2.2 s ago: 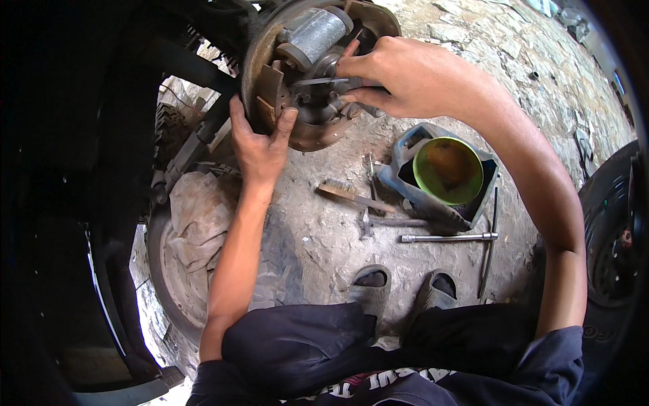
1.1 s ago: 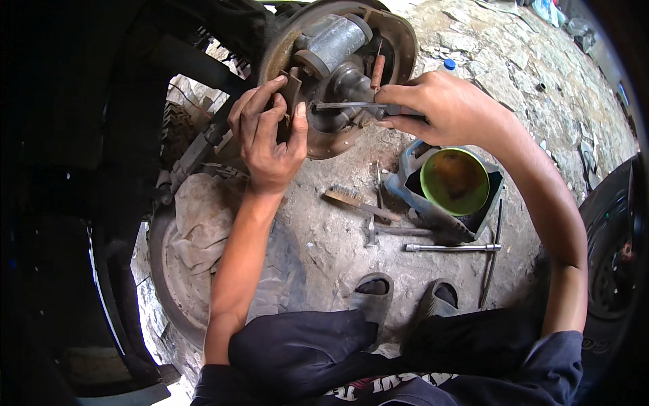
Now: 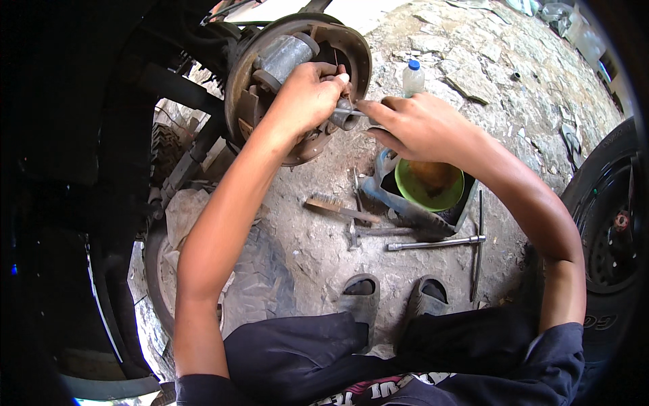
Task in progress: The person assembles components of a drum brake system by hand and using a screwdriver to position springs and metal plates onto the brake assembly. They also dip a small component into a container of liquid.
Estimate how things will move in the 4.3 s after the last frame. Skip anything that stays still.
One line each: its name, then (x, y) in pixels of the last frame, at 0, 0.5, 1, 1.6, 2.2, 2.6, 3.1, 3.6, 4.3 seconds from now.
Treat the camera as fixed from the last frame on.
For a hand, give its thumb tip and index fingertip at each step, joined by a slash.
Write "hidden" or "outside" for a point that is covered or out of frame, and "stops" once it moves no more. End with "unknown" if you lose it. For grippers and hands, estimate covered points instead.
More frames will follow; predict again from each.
screwdriver with dark handle: (367, 116) (424, 127) (412, 114) (418, 126) (419, 132) (414, 108) (355, 74) (345, 60) (341, 88)
rusty brake return spring: (342, 75) (331, 73) (329, 69) (322, 85) (323, 73) (317, 72) (314, 74) (316, 79) (309, 90)
left hand: (350, 79)/(350, 83) (338, 76)/(333, 70) (332, 71)/(330, 69) (326, 90)/(326, 79) (325, 76)/(324, 68) (321, 75)/(317, 69) (318, 78)/(313, 70) (319, 94)/(305, 82) (292, 88)/(305, 90)
right hand: (377, 135)/(373, 113) (422, 139)/(421, 121) (412, 127)/(412, 109) (417, 137)/(417, 121) (418, 142)/(418, 126) (406, 120)/(406, 101) (353, 89)/(339, 49) (333, 75)/(340, 54) (340, 94)/(339, 78)

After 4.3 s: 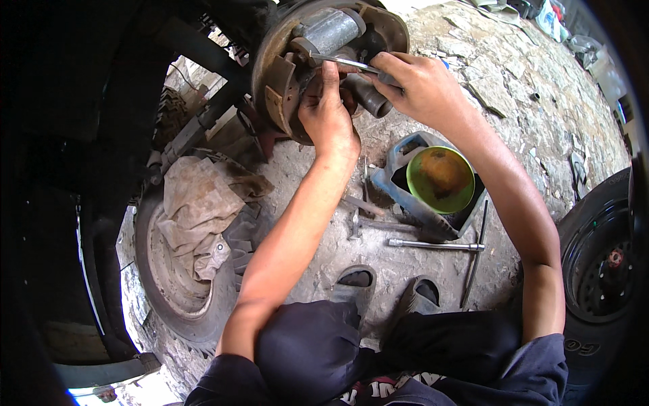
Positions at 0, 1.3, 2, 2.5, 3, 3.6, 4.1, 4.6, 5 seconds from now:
screwdriver with dark handle: (378, 73) (327, 138) (358, 111) (396, 58) (397, 80) (393, 71) (372, 63) (382, 55) (390, 58)
rusty brake return spring: (345, 69) (319, 108) (329, 95) (327, 66) stops
left hand: (327, 63)/(340, 68) (297, 98)/(324, 98) (325, 101)/(336, 87) (343, 55)/(349, 59) (341, 52)/(348, 55) (342, 54)/(350, 60) (339, 52)/(359, 59) (344, 54)/(359, 54) (344, 56)/(356, 57)
right hand: (376, 79)/(378, 64) (341, 145)/(347, 130) (383, 115)/(369, 101) (394, 68)/(393, 44) (389, 88)/(397, 78) (383, 77)/(387, 63) (367, 66)/(363, 67) (379, 58)/(368, 65) (391, 61)/(378, 67)

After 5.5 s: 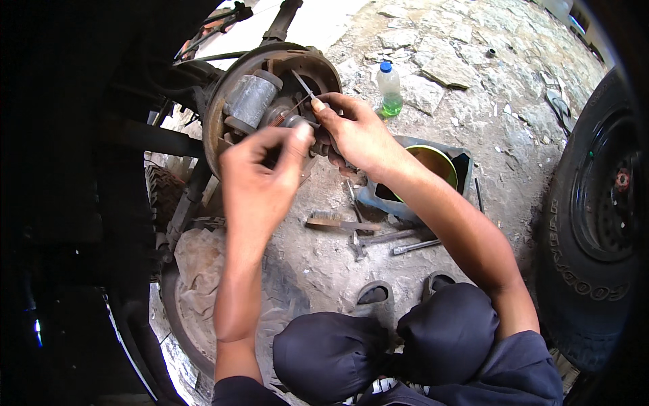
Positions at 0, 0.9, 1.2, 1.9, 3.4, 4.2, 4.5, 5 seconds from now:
screwdriver with dark handle: (313, 98) (306, 96) (308, 97) (319, 92) (315, 100) (306, 112) (303, 106) (305, 96)
rusty brake return spring: (278, 119) (263, 131) (266, 135) (271, 131) hidden hidden hidden (292, 95)
left hand: (305, 134)/(301, 132) (276, 62)/(280, 51) (278, 65)/(278, 50) (274, 72)/(280, 51) (286, 119)/(288, 110) (286, 109)/(280, 104) stops
right hand: (316, 102)/(311, 108) (307, 100)/(297, 113) (312, 99)/(301, 115) (316, 95)/(319, 106) (306, 107)/(310, 115) (302, 114)/(309, 128) (298, 106)/(301, 118) (304, 98)/(298, 116)

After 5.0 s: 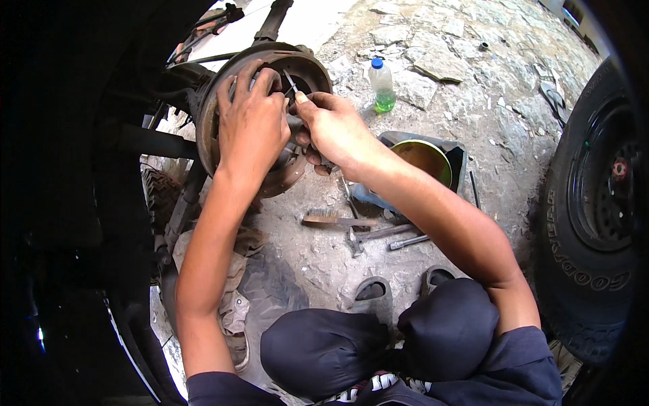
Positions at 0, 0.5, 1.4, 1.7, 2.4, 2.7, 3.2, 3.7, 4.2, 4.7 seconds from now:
screwdriver with dark handle: (298, 93) (300, 91) (309, 84) (309, 81) (309, 91) (309, 91) (309, 90) (300, 87) (292, 92) (294, 100)
rusty brake return spring: (286, 93) (292, 96) (298, 94) (298, 84) (294, 90) hidden hidden hidden hidden hidden
left hand: (277, 107)/(276, 103) (284, 107)/(281, 91) (287, 95)/(273, 49) (286, 84)/(275, 51) (286, 89)/(275, 54) (289, 97)/(286, 85) (286, 103)/(285, 97) (281, 104)/(287, 90) (283, 97)/(283, 89) (277, 103)/(280, 90)
right hand: (298, 95)/(292, 114) (300, 92)/(295, 113) (309, 88)/(313, 111) (310, 88)/(316, 110) (300, 92)/(306, 113) (301, 96)/(306, 113) (302, 92)/(308, 115) (298, 95)/(299, 118) (294, 98)/(292, 125) (294, 104)/(287, 129)

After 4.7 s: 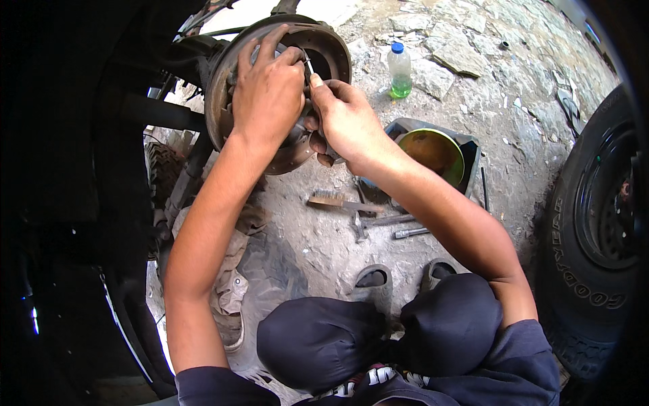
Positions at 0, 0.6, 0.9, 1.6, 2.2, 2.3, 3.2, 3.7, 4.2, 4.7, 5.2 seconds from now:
screwdriver with dark handle: (313, 75) (323, 71) (342, 75) (324, 91) (330, 107) (331, 103) (313, 62) (321, 73) (318, 83) (317, 77) (311, 67)
rusty brake return spring: hidden (306, 63) (305, 64) (303, 68) (267, 105) (266, 104) (271, 99) stops
left hand: (294, 77)/(298, 64) (305, 74)/(285, 19) (294, 62)/(293, 20) (308, 90)/(310, 79) (280, 83)/(294, 86) (281, 81)/(290, 82) (290, 74)/(303, 77) (297, 74)/(308, 75) (294, 71)/(300, 72) stops
right hand: (313, 79)/(303, 104) (323, 62)/(324, 90) (336, 61)/(348, 89) (330, 86)/(316, 111) (319, 109)/(320, 119) (323, 105)/(324, 114) (312, 66)/(317, 62) (314, 75)/(323, 72) (311, 82)/(321, 78) (309, 78)/(320, 77) (305, 70)/(315, 71)

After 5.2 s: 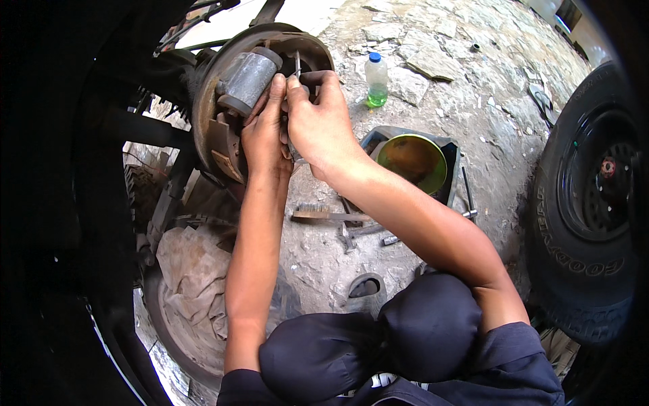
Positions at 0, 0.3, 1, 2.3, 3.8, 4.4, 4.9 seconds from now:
screwdriver with dark handle: (298, 77) (314, 82) (323, 78) (307, 84) (320, 79) stops
rusty brake return spring: (258, 107) (262, 107) (276, 100) hidden hidden (255, 119) (258, 118)
left hand: (279, 79)/(286, 82) (288, 80)/(293, 83) (302, 121)/(298, 111) (286, 86)/(282, 73) (295, 79)/(293, 72) (291, 76)/(284, 11) (290, 84)/(283, 33)
right hand: (292, 80)/(301, 82) (305, 86)/(312, 84) (315, 81)/(323, 78) (303, 90)/(314, 83) (316, 86)/(323, 78) (314, 86)/(322, 79) (314, 92)/(318, 83)

